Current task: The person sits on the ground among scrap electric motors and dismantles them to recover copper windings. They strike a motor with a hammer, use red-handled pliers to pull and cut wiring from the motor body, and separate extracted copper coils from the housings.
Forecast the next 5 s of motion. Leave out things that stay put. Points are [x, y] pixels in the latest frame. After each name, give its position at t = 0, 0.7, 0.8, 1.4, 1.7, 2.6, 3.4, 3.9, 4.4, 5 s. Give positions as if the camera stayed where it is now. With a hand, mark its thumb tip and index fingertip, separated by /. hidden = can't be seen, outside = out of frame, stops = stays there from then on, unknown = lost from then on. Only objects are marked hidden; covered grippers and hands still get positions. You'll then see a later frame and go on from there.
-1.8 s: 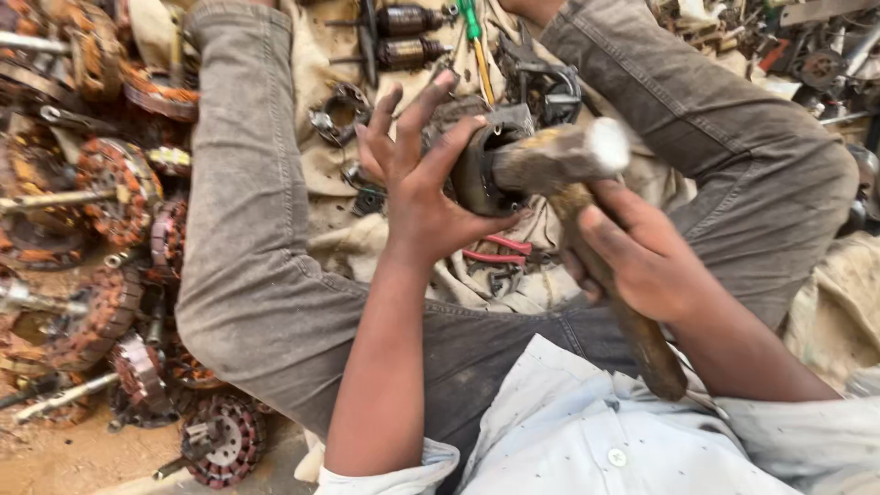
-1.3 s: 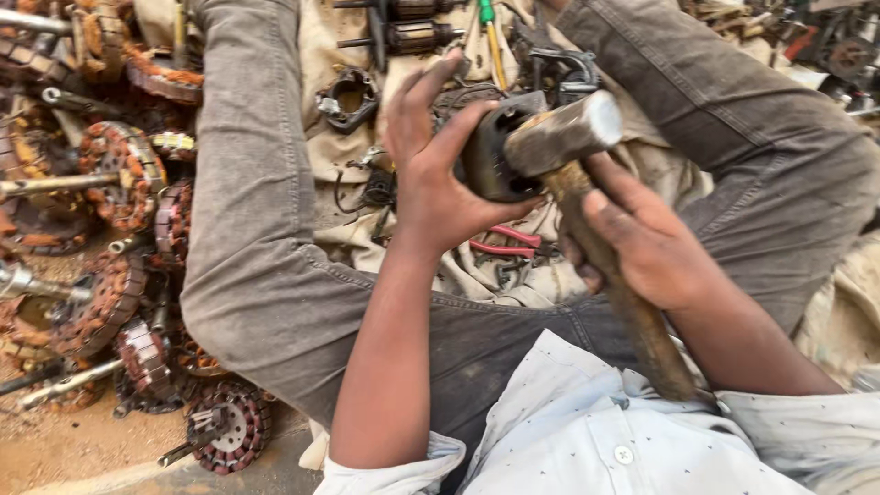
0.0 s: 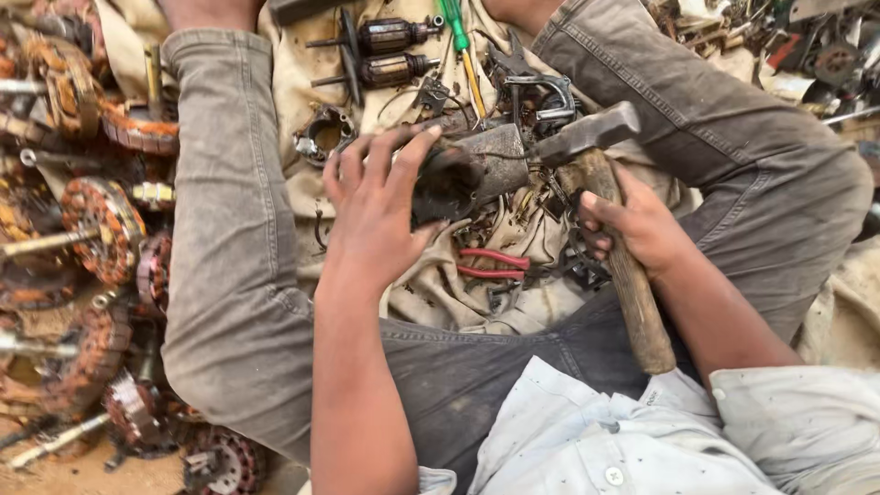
wooden-handled hammer: [609, 220] [598, 209] [601, 207] [603, 209] [607, 162] [641, 86] stops
motor stator with yellow insulation: [440, 183] [463, 175] [464, 175] [446, 164] [448, 168] [452, 168] [451, 163] [457, 165] [464, 163] [466, 161]
red-handled pliers: [500, 264] [500, 264] [500, 264] [500, 264] [500, 264] [491, 260] [577, 243] [581, 215] [540, 193] [523, 200]
left hand: [441, 229]/[429, 138] [480, 222]/[446, 145] [473, 228]/[445, 129] [475, 205]/[437, 138] [474, 190]/[442, 139] [439, 143]/[433, 110] [434, 124]/[442, 111] [438, 124]/[444, 112] [442, 134]/[436, 107] [447, 134]/[452, 113]
right hand: [582, 200]/[580, 180] [568, 174]/[560, 172] [568, 169]/[564, 169] [563, 169]/[560, 157] [568, 173]/[619, 77] [470, 289]/[484, 237] [587, 248]/[580, 220] [545, 249]/[544, 237] [541, 215]/[521, 170] [500, 212]/[496, 163]

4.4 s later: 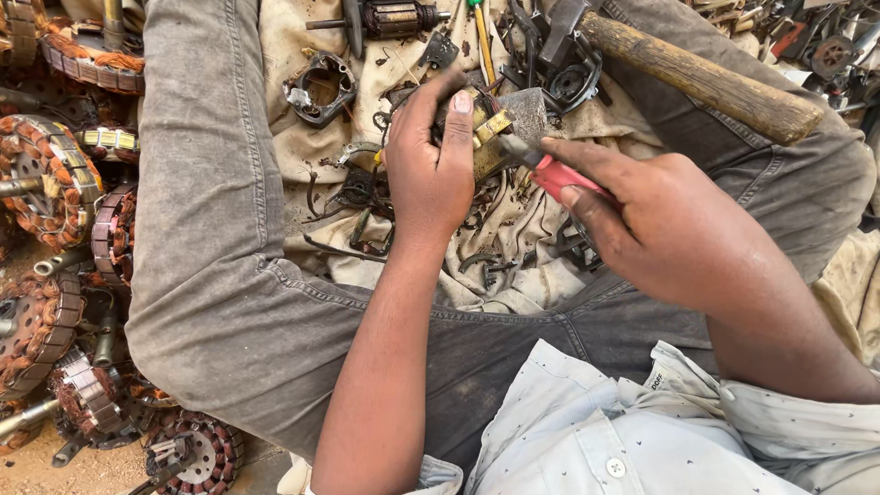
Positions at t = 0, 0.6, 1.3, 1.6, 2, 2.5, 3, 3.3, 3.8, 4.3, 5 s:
red-handled pliers: [553, 173] [536, 179] [529, 194] [570, 185] [556, 201] [564, 188] [549, 175] [536, 185] [538, 216] [561, 199] [549, 195]
left hand: [462, 100]/[453, 70] [467, 100]/[471, 78] [455, 86]/[459, 62] [478, 105]/[475, 85] [487, 107]/[477, 84] [497, 127]/[487, 90] [489, 124]/[477, 90] [483, 119]/[477, 91] [474, 121]/[485, 84] [450, 96]/[491, 96] [457, 122]/[494, 92]
right hand: [571, 194]/[549, 144] [526, 188]/[523, 135] [521, 223]/[535, 214] [575, 208]/[557, 210] [572, 262]/[542, 214] [572, 238]/[558, 215] [541, 205]/[555, 182] [524, 198]/[525, 232] [561, 263]/[510, 257] [569, 243]/[593, 240] [572, 239]/[630, 229]

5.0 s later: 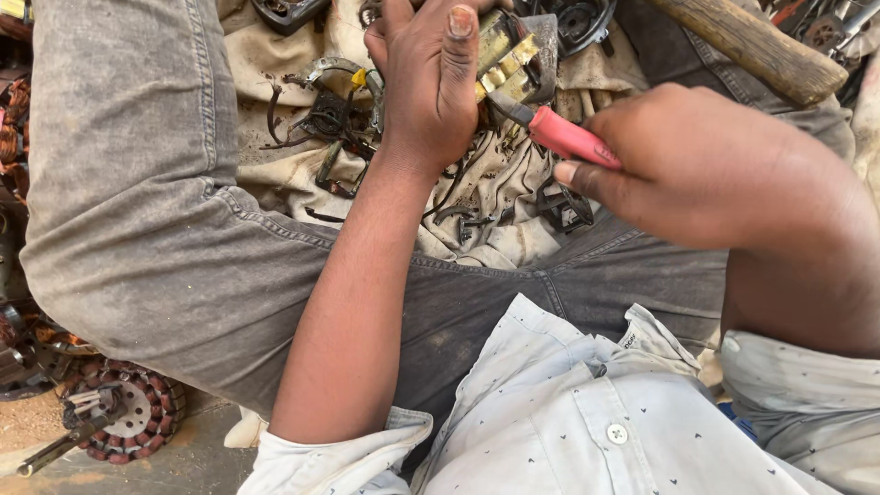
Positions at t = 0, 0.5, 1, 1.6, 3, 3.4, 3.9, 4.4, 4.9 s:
motor stator with yellow insulation: [498, 62] [498, 58] [502, 61] [500, 60] [516, 53] [495, 59] [494, 66] [443, 82] [387, 62]
red-handled pliers: [553, 129] [529, 146] [553, 134] [579, 114] [555, 108] [546, 103] [556, 151] [528, 154] [477, 77]
left hand: [462, 23]/outside [461, 11]/[504, 3] outside/[510, 1] [488, 3]/[508, 4] outside [484, 23]/outside [398, 14]/outside [338, 2]/[427, 19] outside
right hand: [569, 182]/[630, 177] [509, 170]/[518, 156] [561, 174]/[543, 173] [580, 170]/[566, 134] [538, 142]/[561, 94] [528, 160]/[540, 118] [539, 223]/[527, 171] [516, 204]/[506, 150] [459, 85]/[488, 54]

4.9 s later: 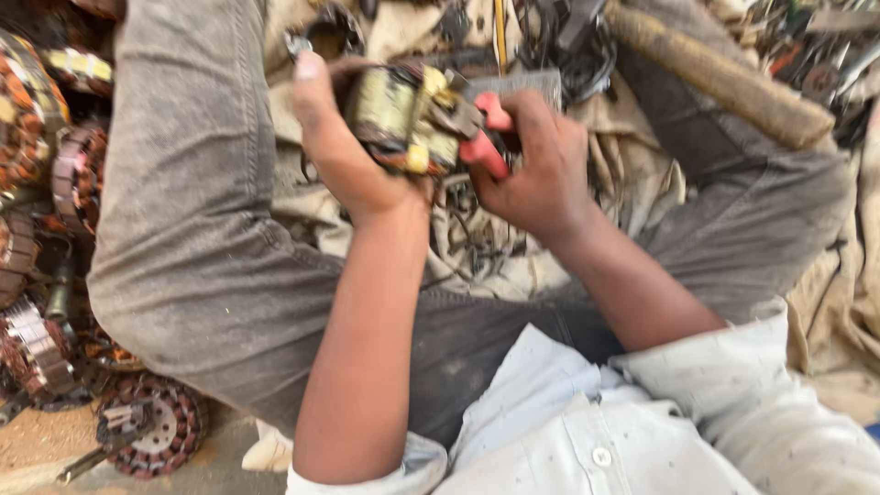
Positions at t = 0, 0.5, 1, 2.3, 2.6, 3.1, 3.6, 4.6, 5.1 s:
motor stator with yellow insulation: [403, 121] [404, 149] [400, 163] [423, 144] [434, 149] [439, 162] [449, 189] [445, 205] [442, 187]
red-handled pliers: [483, 132] [502, 132] [485, 196] [525, 200] [519, 198] [507, 200] [526, 204] [518, 241] [548, 294]
left hand: [293, 67]/[356, 68] [280, 103]/[373, 91] [257, 98]/[383, 108] [312, 63]/[416, 86] [360, 78]/[424, 89] [368, 103]/[434, 110] [410, 160]/[445, 132] [504, 193]/[487, 180] [381, 87]/[450, 139]
right hand: [467, 138]/[492, 114] [489, 110]/[534, 95] [487, 226]/[517, 192] [535, 253]/[530, 233] [520, 232]/[519, 209] [461, 237]/[487, 200] [499, 214]/[538, 196] [495, 272]/[499, 227] [590, 360]/[515, 315]

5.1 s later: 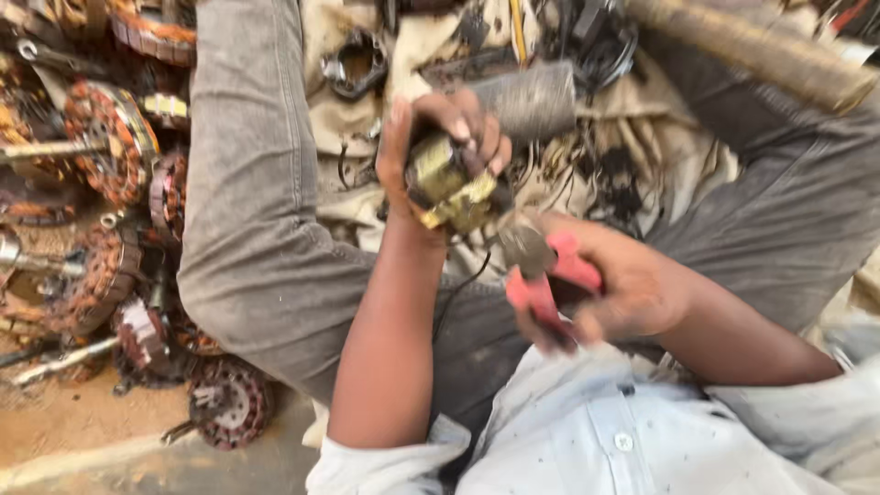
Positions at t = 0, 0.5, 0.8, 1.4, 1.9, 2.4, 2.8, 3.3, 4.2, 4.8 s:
motor stator with yellow insulation: [452, 184] [445, 167] [439, 170] [442, 168] [447, 194] [452, 197] [458, 187] [459, 195] [456, 155] [458, 130]
red-handled pliers: [543, 275] [546, 217] [549, 221] [536, 212] [527, 242] [525, 257] [537, 234] [525, 262] [589, 207] [603, 180]
left hand: [392, 100]/[456, 139] [369, 84]/[443, 114] [370, 89]/[440, 125] [374, 92]/[447, 119] [416, 152]/[460, 146] [437, 155]/[471, 150] [482, 154]/[478, 151] [434, 143]/[477, 144] [387, 85]/[447, 95] [385, 68]/[431, 73]
right hand: [578, 334]/[518, 298] [551, 265]/[532, 254] [556, 271]/[537, 236] [564, 270]/[525, 244] [548, 277]/[516, 253] [555, 327]/[525, 286] [540, 265]/[516, 232] [539, 255]/[522, 305] [591, 269]/[604, 229] [597, 230]/[605, 167]

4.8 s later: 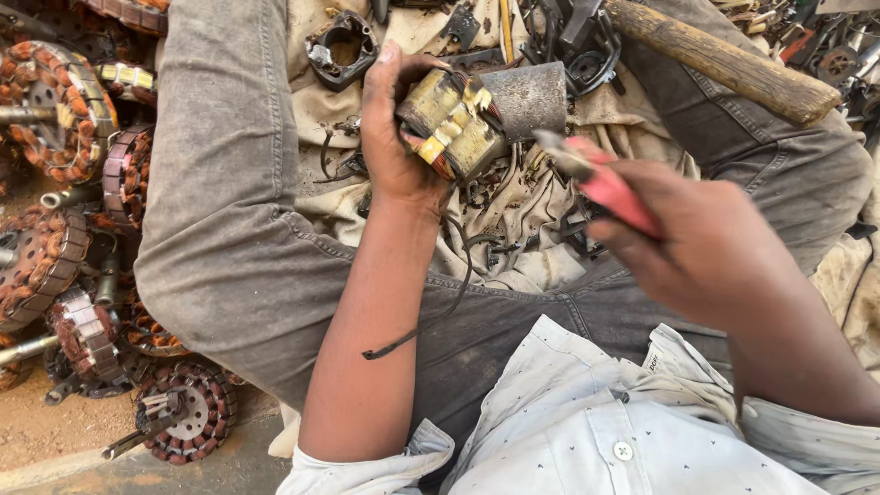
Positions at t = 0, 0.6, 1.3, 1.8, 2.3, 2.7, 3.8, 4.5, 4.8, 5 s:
motor stator with yellow insulation: [451, 124] [451, 123] [442, 127] [438, 154] [446, 160] [446, 155] [469, 177] [471, 173] [470, 161] [459, 168]
red-handled pliers: [595, 179] [538, 155] [590, 168] [550, 231] [531, 221] [518, 215] [559, 255] [613, 204] [553, 242] [555, 244]
left hand: [379, 53]/[426, 64] [389, 59]/[427, 68] [378, 72]/[427, 72] [374, 74]/[435, 90] [392, 83]/[447, 94] [401, 91]/[448, 98] [432, 105]/[482, 130] [431, 110]/[477, 125] [429, 97]/[468, 102] [415, 105]/[459, 110]
right hand: [589, 228]/[598, 167] [536, 206]/[535, 154] [588, 217]/[602, 200] [577, 314]/[518, 242] [572, 265]/[525, 230] [528, 244]/[521, 225] [557, 297]/[546, 304] [586, 249]/[574, 172] [588, 254]/[574, 224] [599, 245]/[571, 227]

